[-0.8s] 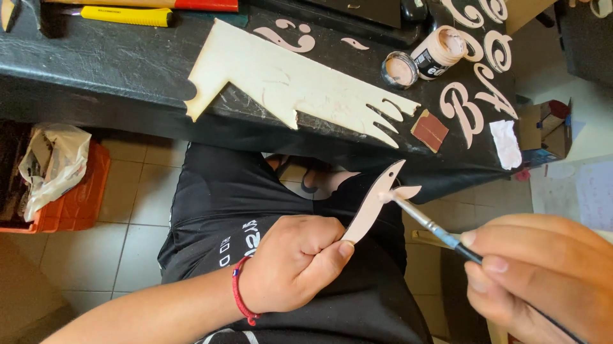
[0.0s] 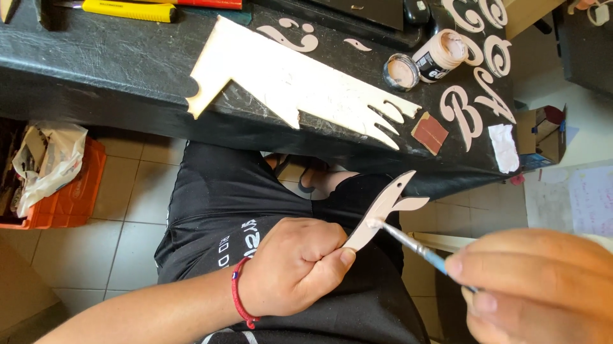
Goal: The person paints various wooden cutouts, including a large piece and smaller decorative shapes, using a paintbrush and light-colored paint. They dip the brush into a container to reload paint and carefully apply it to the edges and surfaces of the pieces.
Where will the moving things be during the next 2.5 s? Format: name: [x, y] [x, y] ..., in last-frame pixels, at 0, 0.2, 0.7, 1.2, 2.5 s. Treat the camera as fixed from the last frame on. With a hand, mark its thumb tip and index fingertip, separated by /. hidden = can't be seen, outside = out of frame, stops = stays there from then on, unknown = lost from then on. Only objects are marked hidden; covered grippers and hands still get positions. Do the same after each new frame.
paintbrush with blue and black handle: [448, 269] [478, 237] [503, 218] [522, 222] [449, 304]
right hand: [470, 321]/[489, 296] [494, 286]/[510, 265] [515, 248]/[531, 237] [534, 244]/[570, 237] [454, 325]/[468, 306]

